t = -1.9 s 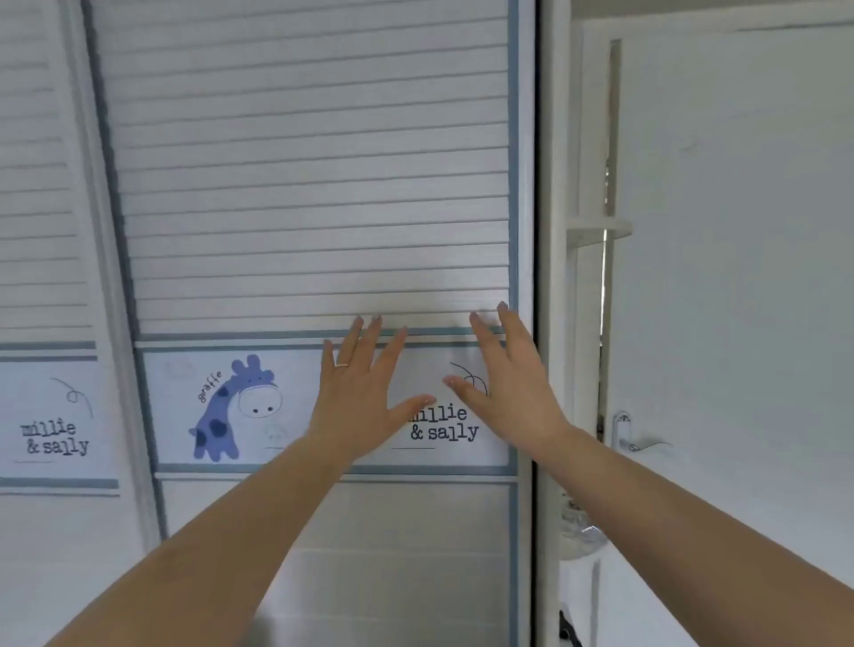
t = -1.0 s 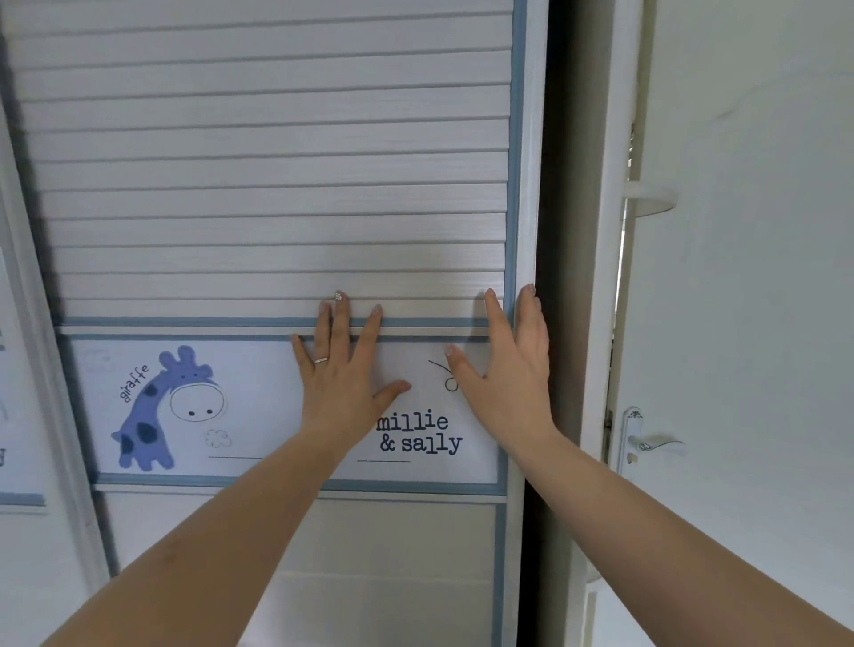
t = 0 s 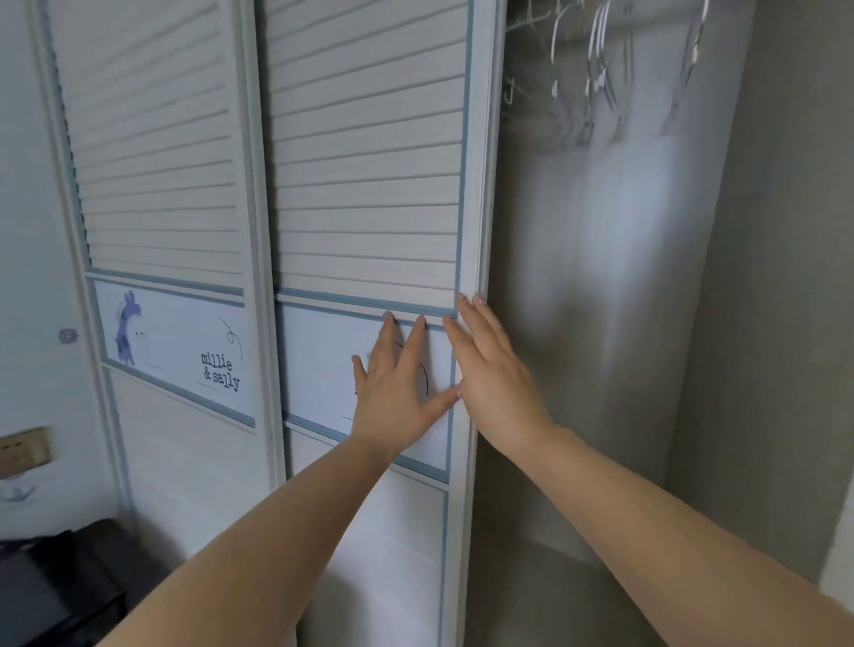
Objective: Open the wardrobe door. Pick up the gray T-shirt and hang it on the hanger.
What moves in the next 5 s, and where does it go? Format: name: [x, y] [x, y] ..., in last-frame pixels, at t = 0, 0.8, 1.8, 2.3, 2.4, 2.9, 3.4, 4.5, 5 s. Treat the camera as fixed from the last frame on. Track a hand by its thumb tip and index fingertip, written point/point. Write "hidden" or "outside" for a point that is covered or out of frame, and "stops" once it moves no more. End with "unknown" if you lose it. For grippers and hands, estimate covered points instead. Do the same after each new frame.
white louvered sliding wardrobe door: [374, 300] [309, 277] [283, 282] [281, 287] [278, 291] [283, 313] [283, 313] hidden hidden
left hand: [465, 379]/[419, 311] [345, 356]/[317, 302] [294, 343]/[239, 299] [288, 343]/[240, 298] [284, 339]/[236, 295] [194, 398]/[166, 358] unknown
right hand: [467, 355]/[450, 303] [357, 355]/[337, 299] [293, 333]/[285, 294] [302, 336]/[278, 295] [295, 331]/[283, 290] [218, 389]/[220, 353] outside unknown

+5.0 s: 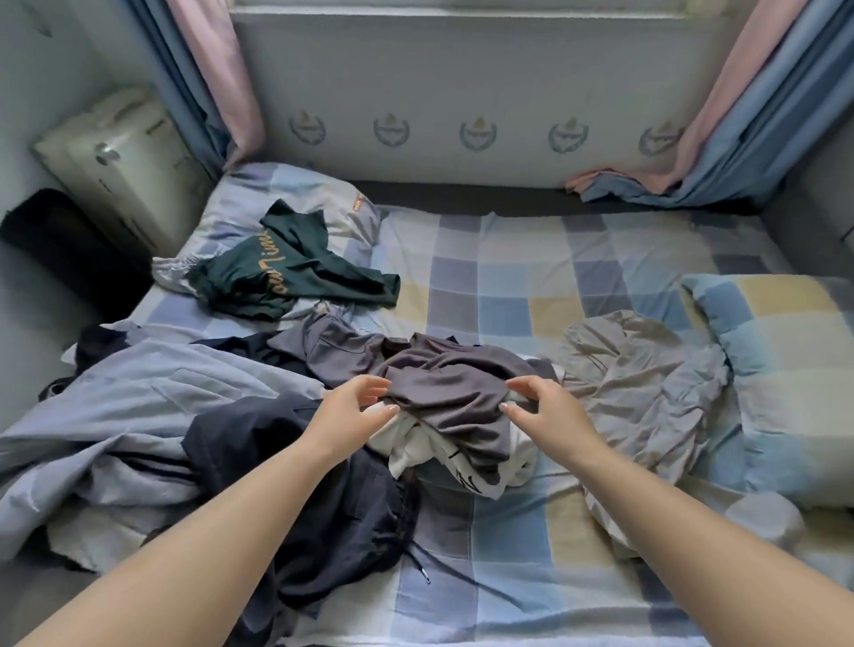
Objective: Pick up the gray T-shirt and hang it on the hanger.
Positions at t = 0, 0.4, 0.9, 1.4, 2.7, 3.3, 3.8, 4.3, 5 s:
gray T-shirt: [440, 380] [440, 380] [424, 376] [450, 438] [456, 377] [798, 386] hidden hidden hidden
left hand: [398, 408]/[393, 384] [400, 381]/[393, 361] [401, 392]/[401, 384] [436, 492]/[443, 491] [385, 276]/[380, 259] unknown
right hand: [501, 405]/[504, 383] [452, 376]/[455, 360] [420, 388]/[417, 381] [461, 484]/[465, 485] [557, 267]/[561, 268] unknown

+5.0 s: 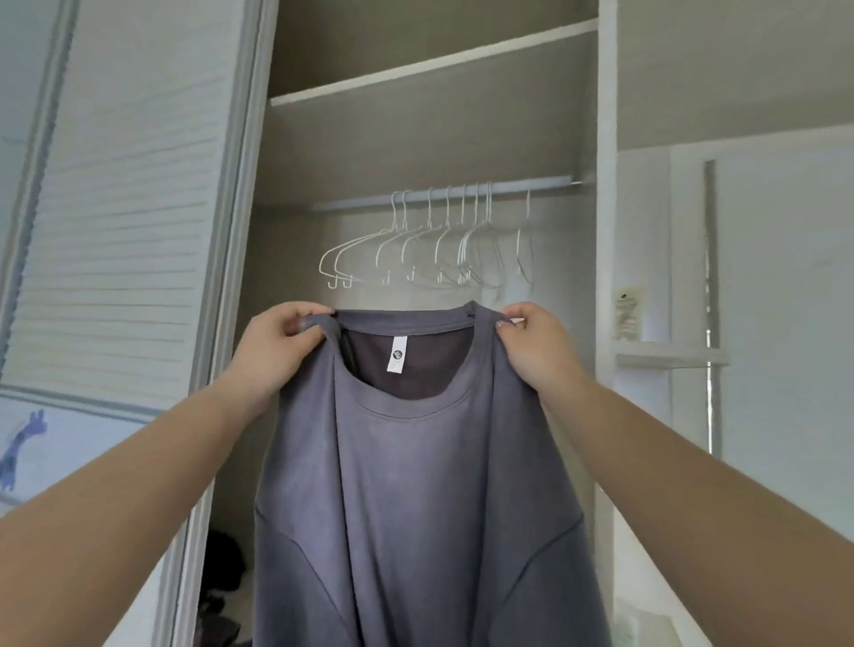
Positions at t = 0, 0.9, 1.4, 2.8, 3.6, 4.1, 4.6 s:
gray T-shirt: [420, 507] [400, 388] [394, 382] [281, 564] [239, 555] [256, 559] [262, 576]
white wire hanger: [524, 247] [513, 253] [514, 250] [415, 378] [357, 406] [365, 400] [289, 410]
left hand: [323, 327]/[333, 315] [397, 318]/[406, 309] [392, 327]/[399, 319] [313, 409]/[317, 401] [307, 394]/[313, 388] [324, 375]/[330, 369] [254, 397]/[269, 392]
right hand: [501, 319]/[494, 316] [506, 232]/[522, 246] [514, 251]/[507, 258] [552, 384]/[514, 373] [497, 404]/[467, 402] [279, 537]/[297, 478] [385, 530]/[419, 529]

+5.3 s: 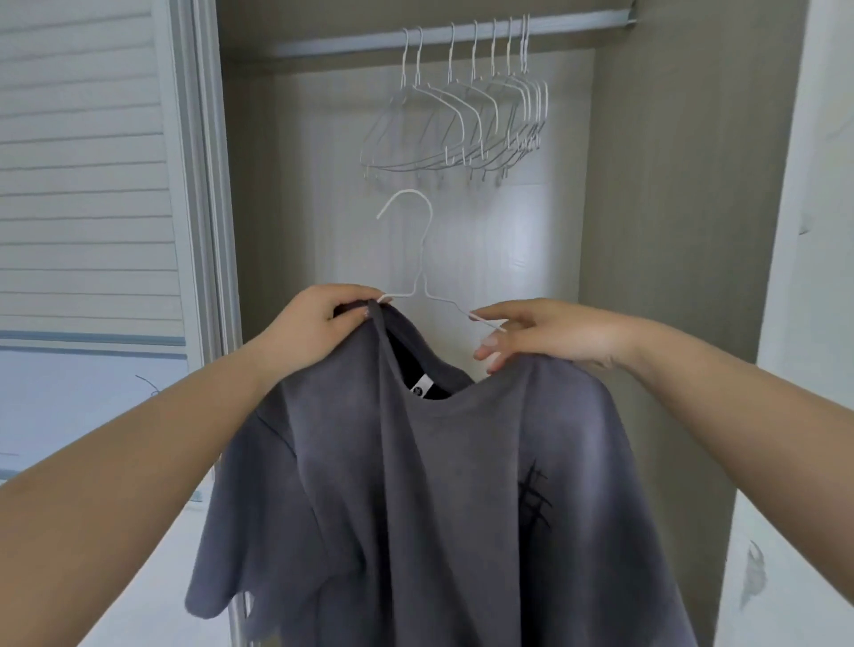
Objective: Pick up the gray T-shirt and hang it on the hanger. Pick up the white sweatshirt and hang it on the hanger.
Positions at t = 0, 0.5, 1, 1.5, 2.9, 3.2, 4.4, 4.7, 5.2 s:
gray T-shirt: [440, 514] [452, 485] [479, 457] [461, 417] [355, 218] [345, 229] [336, 269] [336, 269] hidden
white wire hanger: [420, 327] [468, 307] [475, 273] [440, 254] [336, 87] [328, 101] [333, 105] [333, 105] hidden
left hand: [363, 309]/[389, 297] [368, 293]/[383, 284] [393, 272]/[399, 282] [367, 258]/[376, 262] [343, 148]/[334, 134] [346, 155]/[334, 144] [381, 167]/[377, 148] [285, 170]/[279, 152] unknown
right hand: [475, 349]/[461, 325] [514, 299]/[514, 323] [529, 256]/[523, 274] [535, 255]/[525, 275] [344, 76]/[342, 77] [322, 98]/[325, 103] [389, 112]/[385, 99] [299, 138]/[293, 123] unknown

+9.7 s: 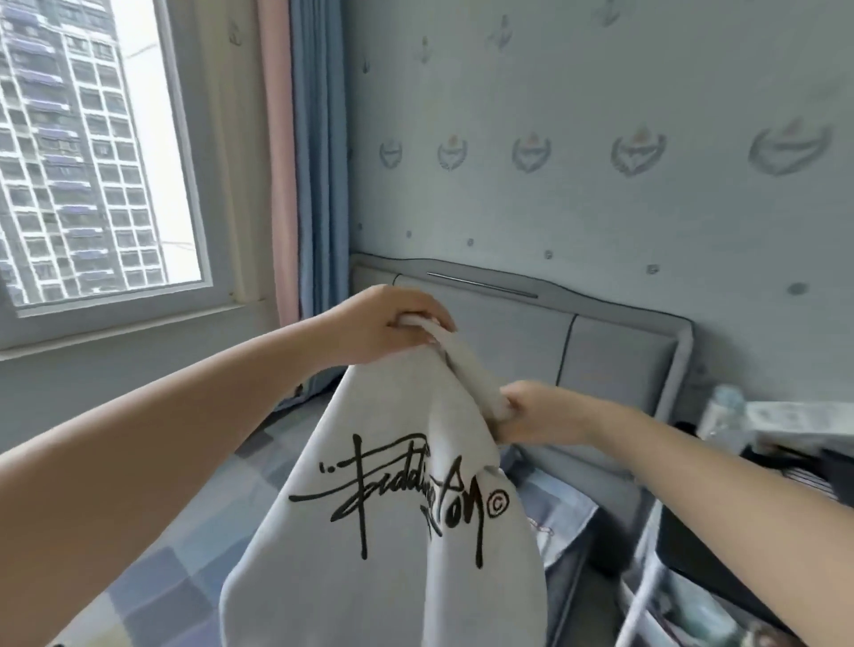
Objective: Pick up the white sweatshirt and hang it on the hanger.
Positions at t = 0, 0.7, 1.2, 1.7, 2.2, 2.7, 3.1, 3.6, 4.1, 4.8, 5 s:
white sweatshirt with black lettering: [394, 507] outside hidden hidden hidden hidden hidden hidden hidden hidden hidden
left hand: [430, 336]/[453, 328] outside unknown

